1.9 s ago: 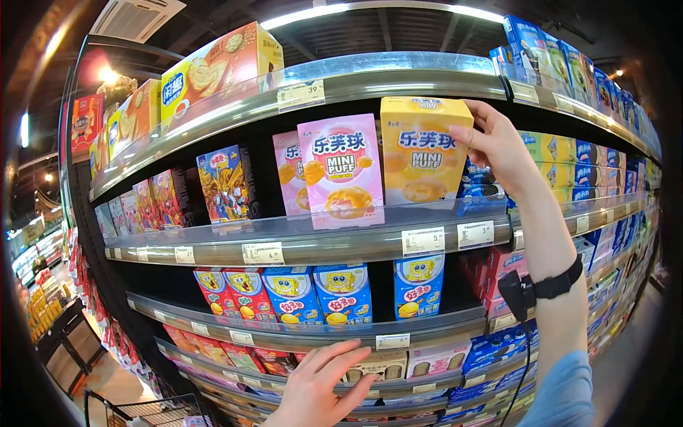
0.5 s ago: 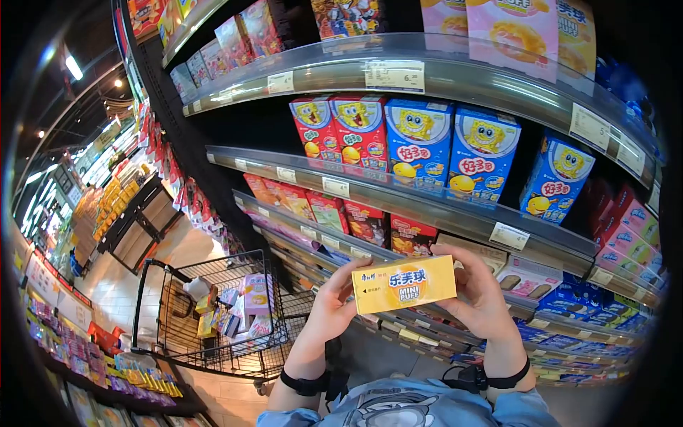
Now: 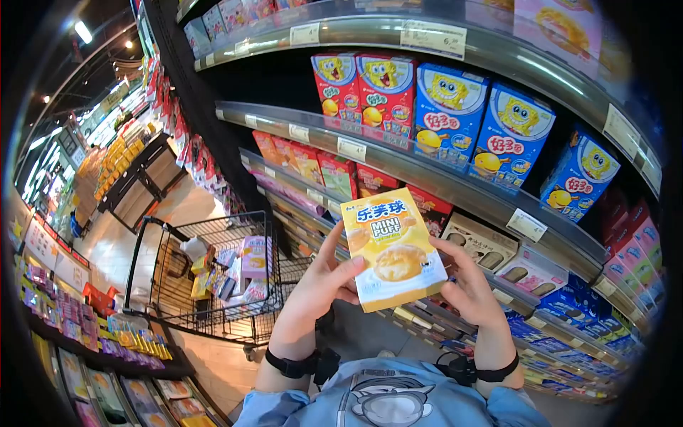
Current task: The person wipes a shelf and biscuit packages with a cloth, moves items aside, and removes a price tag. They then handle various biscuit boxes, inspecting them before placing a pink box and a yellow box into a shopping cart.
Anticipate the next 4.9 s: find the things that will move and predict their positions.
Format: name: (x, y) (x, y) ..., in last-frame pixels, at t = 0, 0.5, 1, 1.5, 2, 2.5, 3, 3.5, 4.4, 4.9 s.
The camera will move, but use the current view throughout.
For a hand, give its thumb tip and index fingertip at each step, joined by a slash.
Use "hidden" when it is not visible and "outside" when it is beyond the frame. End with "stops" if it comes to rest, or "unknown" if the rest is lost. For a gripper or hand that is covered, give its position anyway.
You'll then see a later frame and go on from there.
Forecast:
yellow Mini Puff box: (393, 249) (388, 263) (387, 262) (328, 269) hidden hidden hidden hidden hidden (243, 282)
pink Mini Puff box: (557, 30) (557, 30) (557, 30) (557, 30) (557, 30) (557, 30) (540, 4) outside (282, 157) (187, 280)
left hand: (361, 256)/(345, 226) (340, 239)/(364, 249) (337, 236)/(366, 251) (299, 276)/(301, 270) (254, 269)/(250, 273) (365, 154)/(377, 130) (533, 15)/outside outside (279, 166)/(259, 143) (193, 289)/(187, 289)
right hand: (435, 293)/(434, 242) (418, 295)/(423, 239) (418, 295)/(423, 236) (360, 283)/(353, 249) (325, 274)/(324, 250) (526, 173)/(539, 131) unknown

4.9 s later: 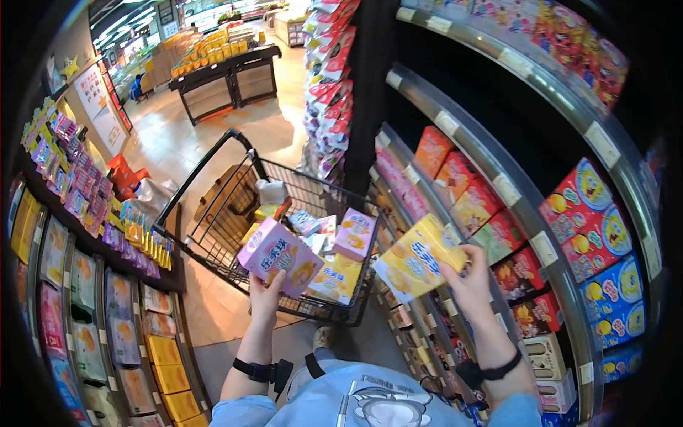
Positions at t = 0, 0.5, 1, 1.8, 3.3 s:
pink Mini Puff box: (280, 257) (316, 254) hidden hidden (312, 248)
yellow Mini Puff box: (419, 258) (358, 217) stops
left hand: (284, 272)/(270, 263) (315, 277)/(305, 260) (415, 288)/(416, 275) unknown
right hand: (442, 267)/(461, 248) (409, 232)/(420, 219) (625, 278)/(637, 266) unknown

